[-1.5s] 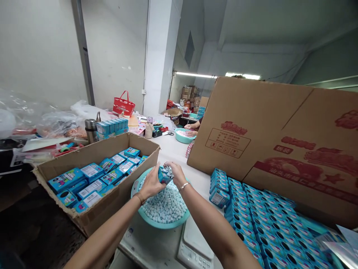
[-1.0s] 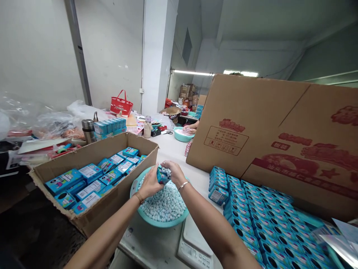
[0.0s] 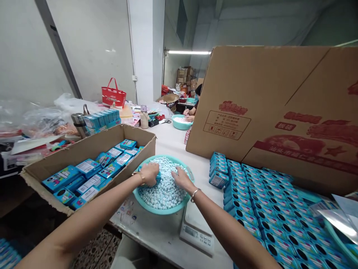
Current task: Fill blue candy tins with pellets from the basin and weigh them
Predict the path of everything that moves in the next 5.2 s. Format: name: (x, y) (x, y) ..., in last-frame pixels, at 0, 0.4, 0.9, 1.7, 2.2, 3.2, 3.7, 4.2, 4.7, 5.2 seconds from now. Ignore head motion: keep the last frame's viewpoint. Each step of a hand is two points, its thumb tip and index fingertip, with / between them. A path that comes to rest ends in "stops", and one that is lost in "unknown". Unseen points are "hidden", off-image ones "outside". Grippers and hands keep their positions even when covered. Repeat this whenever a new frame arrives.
blue candy tin: (158, 176) (162, 169) (162, 163) (162, 165) (161, 166) (205, 201) (202, 206) stops
blue candy tin: (157, 179) (161, 173) (161, 168) (162, 171) (161, 175) (205, 213) (181, 214) (158, 215) (137, 216) (153, 220)
left hand: (153, 181)/(160, 169) (160, 177)/(161, 158) (162, 173)/(156, 153) (165, 177)/(156, 155) (167, 177)/(158, 156) (208, 220)/(208, 206) (178, 251)/(179, 239) unknown
right hand: (172, 171)/(173, 167) (168, 156)/(167, 158) (162, 151)/(162, 153) (167, 150)/(164, 155) (169, 151)/(163, 154) (252, 208)/(244, 207) (183, 153)/(181, 151) (181, 151)/(181, 151) (214, 195)/(210, 196) (179, 186)/(176, 178)

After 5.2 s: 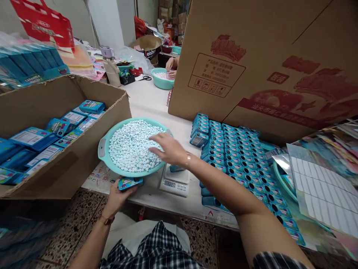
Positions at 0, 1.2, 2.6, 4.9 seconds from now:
blue candy tin: (177, 168) (184, 163) (187, 159) (195, 161)
handful of pale blue pellets: hidden (201, 151) (232, 165) hidden
left hand: (136, 186)/(131, 180) (183, 175)/(183, 156) (166, 156)/(163, 144) (190, 164)/(192, 157)
right hand: (152, 151)/(150, 143) (206, 138)/(205, 142) (232, 157)/(236, 164) unknown

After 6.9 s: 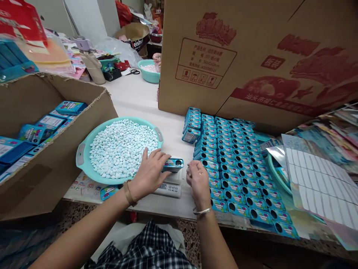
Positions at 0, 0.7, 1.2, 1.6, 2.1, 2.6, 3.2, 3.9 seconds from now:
blue candy tin: (173, 165) (175, 165) (176, 165) (175, 163) (171, 151) (188, 142) stops
handful of pale blue pellets: hidden hidden hidden hidden (216, 191) (206, 206) (218, 203) (180, 191)
left hand: (169, 170)/(171, 158) (194, 170)/(192, 171) (180, 160)/(180, 160) (174, 168)/(178, 158) (175, 148)/(176, 138) (192, 135)/(187, 137) (185, 209)/(187, 201) (177, 198)/(181, 186)
right hand: (193, 161)/(189, 166) (196, 160)/(187, 162) (196, 171)/(192, 162) (185, 172)/(181, 160) (215, 171)/(210, 174) (202, 187)/(198, 191) (217, 185)/(215, 189) (176, 175)/(176, 180)

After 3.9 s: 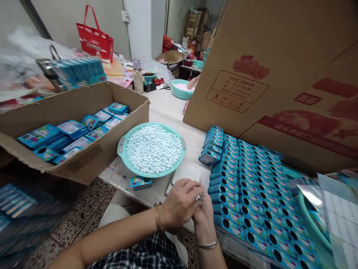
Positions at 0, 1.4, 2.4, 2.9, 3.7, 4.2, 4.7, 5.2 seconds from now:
blue candy tin: (140, 182) (140, 182) (198, 173) (198, 173) (198, 170) (197, 172) (204, 174) (204, 174)
handful of pale blue pellets: (199, 197) (229, 180) (214, 166) (221, 165) (231, 177) (224, 175) (221, 182) (247, 204)
left hand: (199, 201)/(204, 191) (168, 166)/(161, 148) (201, 177)/(203, 166) (201, 177)/(202, 167) (177, 173)/(181, 163) (193, 168)/(191, 169) (219, 163)/(217, 156) (195, 168)/(211, 189)
right hand: (197, 182)/(196, 187) (231, 168)/(233, 174) (225, 155)/(218, 160) (228, 156)/(223, 161) (239, 166)/(231, 172) (232, 165)/(224, 171) (222, 170)/(226, 173) (249, 189)/(252, 194)

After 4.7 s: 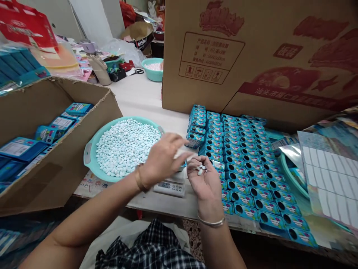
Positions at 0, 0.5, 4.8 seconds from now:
handful of pale blue pellets: (201, 170) (231, 185) hidden
left hand: (191, 153)/(190, 144) (172, 161)/(190, 181) (47, 142)/(55, 133)
right hand: (202, 155)/(205, 159) (231, 169)/(234, 173) unknown

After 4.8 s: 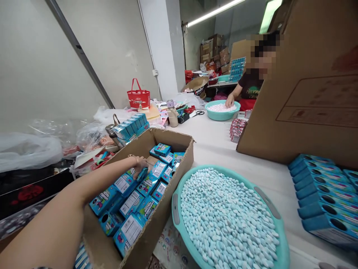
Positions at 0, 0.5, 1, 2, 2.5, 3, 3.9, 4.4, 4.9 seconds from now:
pair of blue candy tins: (140, 173) (140, 211) (190, 213) (196, 208) (216, 205) (220, 198) (215, 198) (208, 200) (203, 199)
left hand: (143, 178)/(147, 170) (151, 232)/(148, 182) (205, 212)/(184, 190) (204, 223)/(189, 196) (217, 216)/(210, 195) (225, 209)/(213, 185) (222, 212)/(209, 185) (220, 213)/(202, 188) (211, 214)/(201, 190)

